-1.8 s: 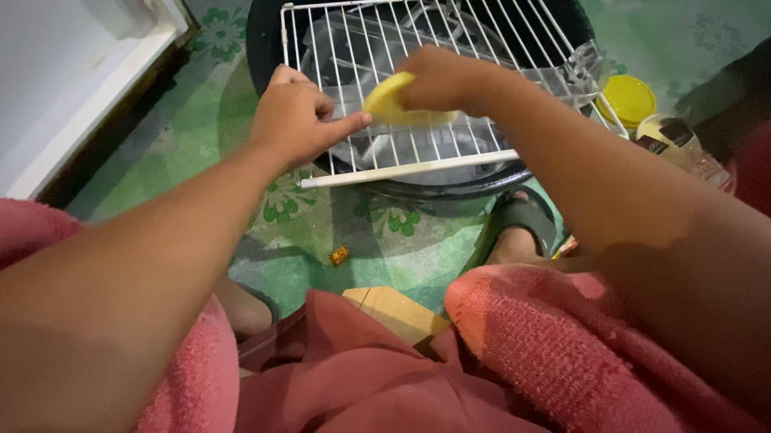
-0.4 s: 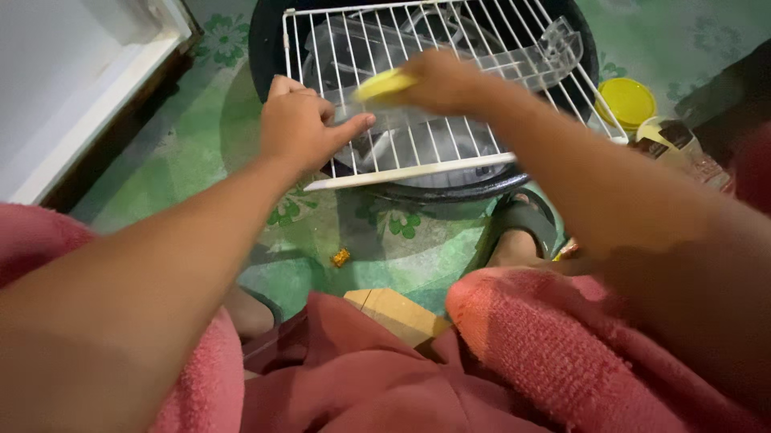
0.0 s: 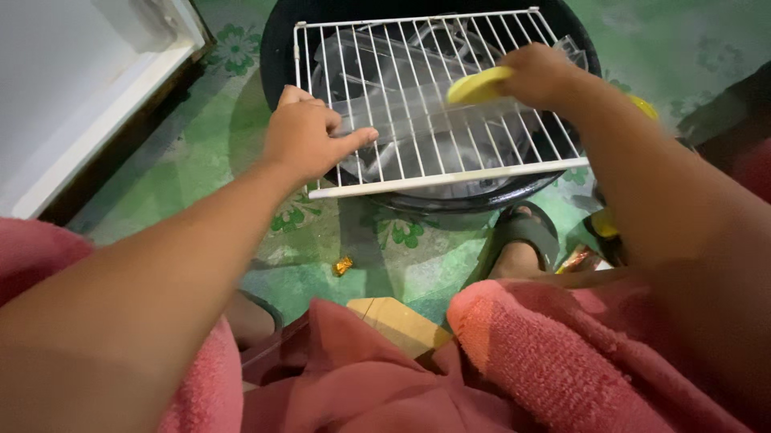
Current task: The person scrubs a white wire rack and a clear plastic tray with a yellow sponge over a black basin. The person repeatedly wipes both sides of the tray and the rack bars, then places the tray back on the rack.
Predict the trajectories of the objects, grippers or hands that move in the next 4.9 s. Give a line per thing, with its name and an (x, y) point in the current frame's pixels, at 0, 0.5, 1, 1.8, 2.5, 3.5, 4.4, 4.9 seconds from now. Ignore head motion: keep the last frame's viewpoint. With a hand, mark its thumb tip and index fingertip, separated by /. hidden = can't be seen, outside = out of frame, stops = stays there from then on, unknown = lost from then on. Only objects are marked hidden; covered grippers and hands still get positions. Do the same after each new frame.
yellow sponge: (484, 85) (410, 101) (366, 106) (429, 119) (432, 127) (504, 93) (546, 83) (423, 95)
long clear plastic tray: (455, 100) (459, 99) (473, 95) (470, 114) (483, 131) (465, 111) stops
left hand: (371, 138)/(325, 148) (374, 140)/(330, 145) (348, 117)/(337, 121) (349, 124)/(339, 132) (350, 127)/(342, 136) (377, 147)/(326, 149) stops
right hand: (492, 90)/(492, 83) (432, 104)/(424, 97) (380, 112)/(377, 100) (439, 114)/(427, 106) (444, 128)/(439, 114) (503, 98)/(521, 68) (537, 89)/(562, 66) (429, 104)/(441, 78)

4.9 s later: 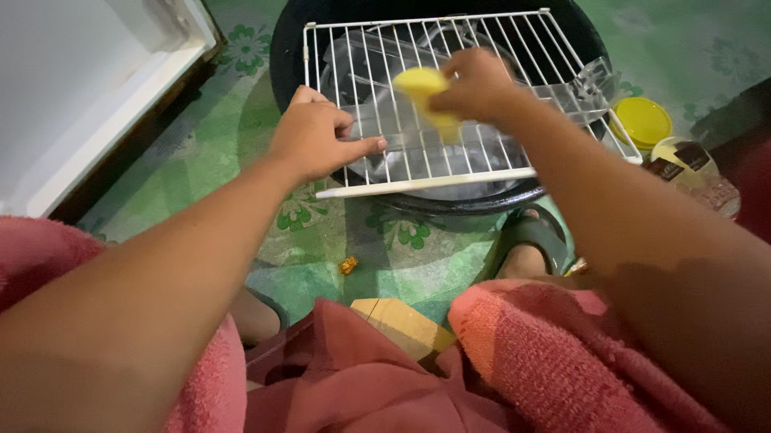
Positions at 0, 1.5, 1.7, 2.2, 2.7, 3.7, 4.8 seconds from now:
yellow sponge: (428, 97) (423, 105) (506, 94) (405, 108) (530, 89) (432, 94) (441, 100)
right hand: (433, 107)/(446, 81) (432, 114)/(434, 88) (513, 100)/(524, 70) (417, 115)/(420, 90) (529, 91)/(549, 65) (432, 113)/(447, 90) (443, 104)/(456, 90)

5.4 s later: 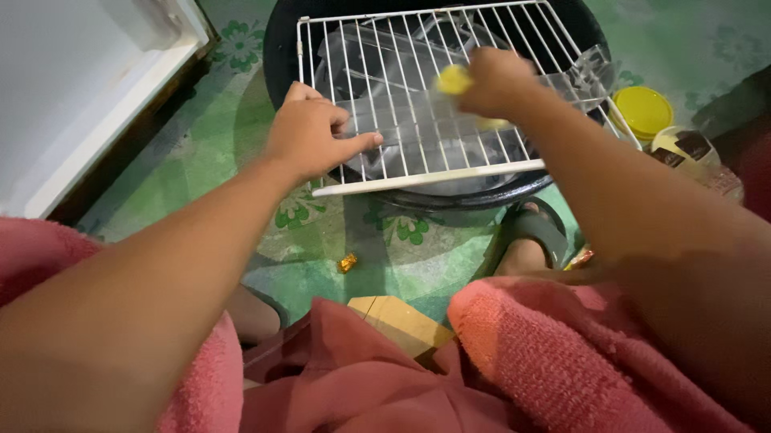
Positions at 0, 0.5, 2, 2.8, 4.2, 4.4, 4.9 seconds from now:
yellow sponge: (465, 91) (485, 89) (512, 82) (515, 70) (396, 96) (400, 93) (429, 77)
right hand: (461, 111)/(473, 88) (494, 94)/(505, 67) (533, 74)/(525, 56) (528, 85)/(540, 59) (405, 105)/(404, 74) (415, 97)/(414, 72) (431, 98)/(441, 68)

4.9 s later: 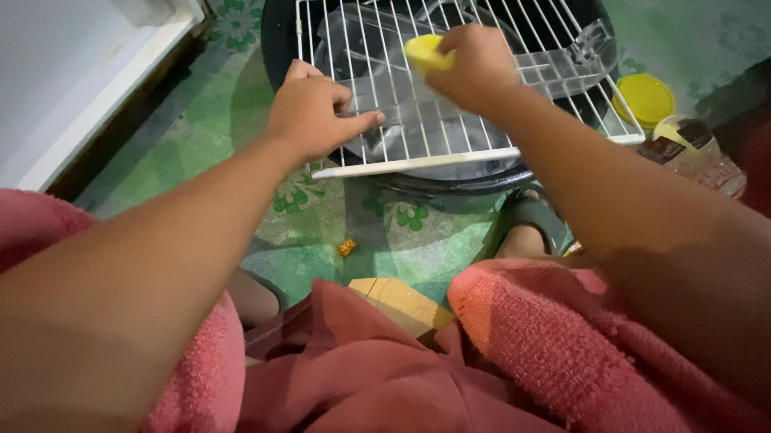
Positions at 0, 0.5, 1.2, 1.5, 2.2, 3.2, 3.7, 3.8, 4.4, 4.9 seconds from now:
yellow sponge: (431, 58) (473, 54) (433, 64) (505, 53) (527, 45) (482, 35) (405, 55) (450, 48) (360, 66) (432, 46)
right hand: (433, 79)/(444, 48) (473, 63)/(483, 31) (441, 70)/(446, 39) (506, 58)/(513, 28) (523, 51)/(540, 23) (483, 57)/(503, 27) (412, 69)/(428, 49) (458, 62)/(473, 43) (368, 85)/(382, 62) (439, 70)/(454, 45)

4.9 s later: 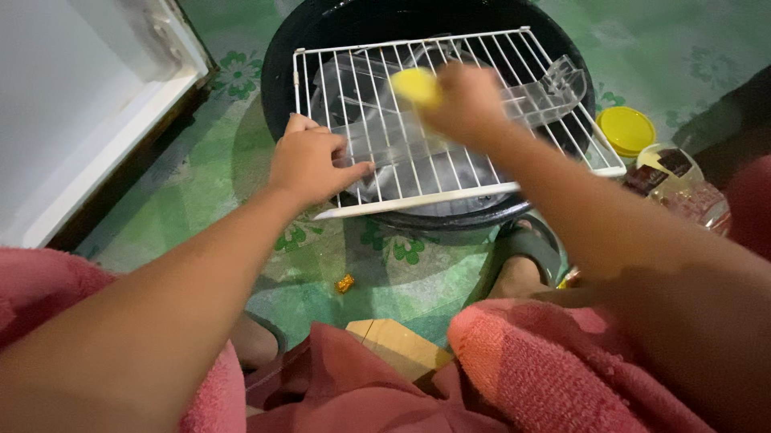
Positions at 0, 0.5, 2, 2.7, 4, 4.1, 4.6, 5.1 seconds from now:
yellow sponge: (418, 93) (483, 87) (477, 114) (460, 93) (478, 76) (487, 76) (440, 101) (443, 102)
long clear plastic tray: (453, 123) (452, 121) (454, 127) (458, 129) (420, 84) (412, 82) (395, 97) (397, 91)
left hand: (368, 172)/(333, 171) (369, 169)/(332, 172) (369, 174)/(333, 172) (379, 181)/(344, 178) (360, 106)/(347, 144) (347, 84)/(344, 130) (321, 96)/(341, 145) (360, 97)/(348, 114)
right hand: (426, 114)/(439, 91) (483, 99)/(499, 73) (495, 131)/(498, 115) (465, 114)/(477, 88) (472, 93)/(495, 39) (476, 90)/(502, 35) (438, 125)/(452, 72) (439, 119)/(451, 67)

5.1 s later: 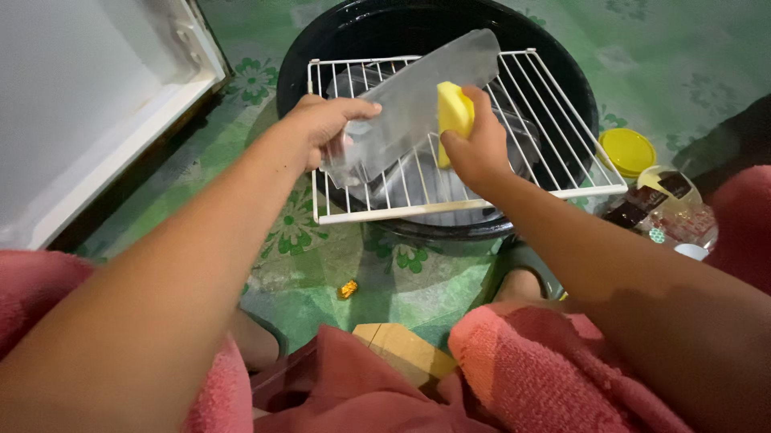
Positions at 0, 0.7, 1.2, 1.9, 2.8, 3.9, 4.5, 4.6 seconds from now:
yellow sponge: (453, 118) (456, 139) (419, 150) (394, 99) (392, 117) (417, 138) (456, 124) (453, 114)
long clear plastic tray: (410, 106) (423, 79) (356, 75) (319, 80) (323, 97) (358, 98) (382, 111) (387, 117)
left hand: (375, 110)/(362, 125) (388, 95)/(392, 109) (355, 107)/(359, 127) (346, 104)/(368, 131) (345, 108)/(361, 136) (363, 127)/(377, 150) (358, 117)/(366, 152) (355, 119)/(367, 151)
right hand: (449, 134)/(462, 85) (456, 138)/(456, 119) (421, 126)/(398, 132) (389, 123)/(388, 99) (397, 132)/(401, 108) (399, 126)/(392, 129) (443, 113)/(466, 97) (436, 108)/(449, 80)

